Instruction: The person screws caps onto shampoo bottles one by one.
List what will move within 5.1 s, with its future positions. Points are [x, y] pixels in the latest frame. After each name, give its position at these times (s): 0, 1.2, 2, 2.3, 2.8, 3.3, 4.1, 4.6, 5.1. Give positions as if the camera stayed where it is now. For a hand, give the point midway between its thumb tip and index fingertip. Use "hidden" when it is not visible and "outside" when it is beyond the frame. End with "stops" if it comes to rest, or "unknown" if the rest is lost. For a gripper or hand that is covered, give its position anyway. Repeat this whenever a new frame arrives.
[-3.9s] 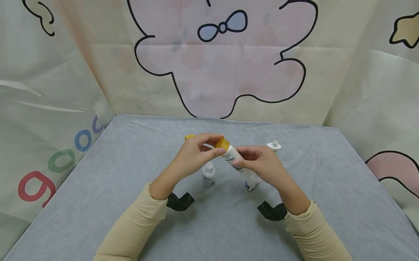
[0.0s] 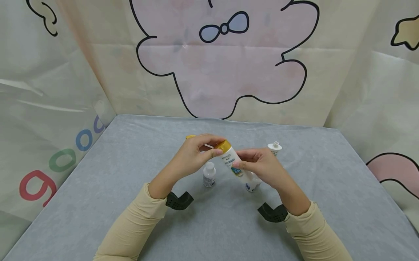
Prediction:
white shampoo bottle: [234, 162] [235, 163] [238, 168] [239, 167] [236, 161] [233, 147] [226, 154] stops
yellow bottle cap: [223, 146] [224, 147] [227, 150] [228, 149] [226, 144] [227, 132] [226, 142] stops
left hand: [227, 147] [227, 149] [229, 151] [231, 150] [229, 145] [230, 135] [229, 143] [233, 136] [259, 148]
right hand: [234, 160] [234, 161] [237, 164] [239, 163] [237, 157] [235, 144] [234, 145] [245, 140] [275, 137]

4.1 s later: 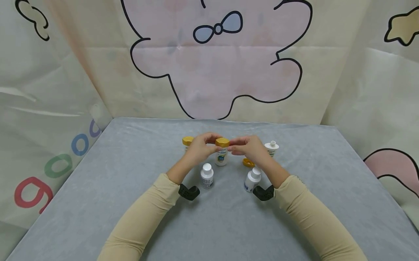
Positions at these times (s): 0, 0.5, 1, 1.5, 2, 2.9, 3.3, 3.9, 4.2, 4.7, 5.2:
white shampoo bottle: [270, 152] [270, 152] [270, 152] [270, 152] [267, 155] [268, 155] [268, 155] [268, 148] [265, 147] [253, 150] [238, 157]
yellow bottle cap: [248, 162] [248, 162] [248, 162] [248, 162] [248, 162] [249, 162] [249, 164] [251, 155] [247, 147] [227, 149] [213, 146]
left hand: [226, 143] [229, 136] [255, 148] [260, 153] [258, 157] [255, 163] [255, 164] [259, 155] [253, 147] [232, 149] [218, 147]
right hand: [231, 145] [241, 140] [271, 137] [281, 139] [272, 148] [270, 152] [270, 152] [270, 147] [267, 144] [253, 148] [239, 155]

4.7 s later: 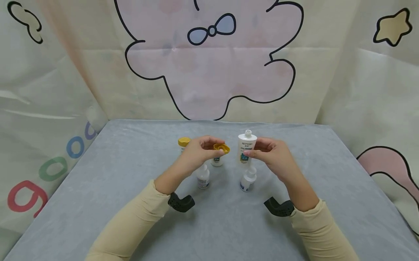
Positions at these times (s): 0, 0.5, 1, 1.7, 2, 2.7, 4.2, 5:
white shampoo bottle: [245, 148] [233, 155] [231, 157] [230, 160] [230, 161] [229, 163] [230, 168] [229, 170]
yellow bottle cap: [221, 148] [208, 146] [209, 145] [207, 144] [208, 144] [209, 147] [213, 154] [214, 156]
left hand: [227, 148] [213, 147] [214, 146] [211, 145] [213, 144] [214, 145] [219, 151] [221, 154]
right hand: [248, 148] [234, 155] [233, 156] [231, 159] [232, 159] [230, 160] [228, 165] [228, 167]

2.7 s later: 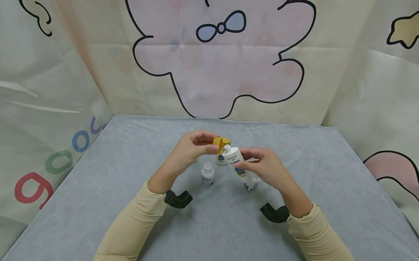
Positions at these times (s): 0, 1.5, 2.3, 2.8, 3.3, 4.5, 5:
yellow bottle cap: [218, 146] [222, 152] [223, 155] stops
left hand: [221, 144] [226, 151] [228, 154] [229, 154] [227, 153] [228, 155] [226, 150]

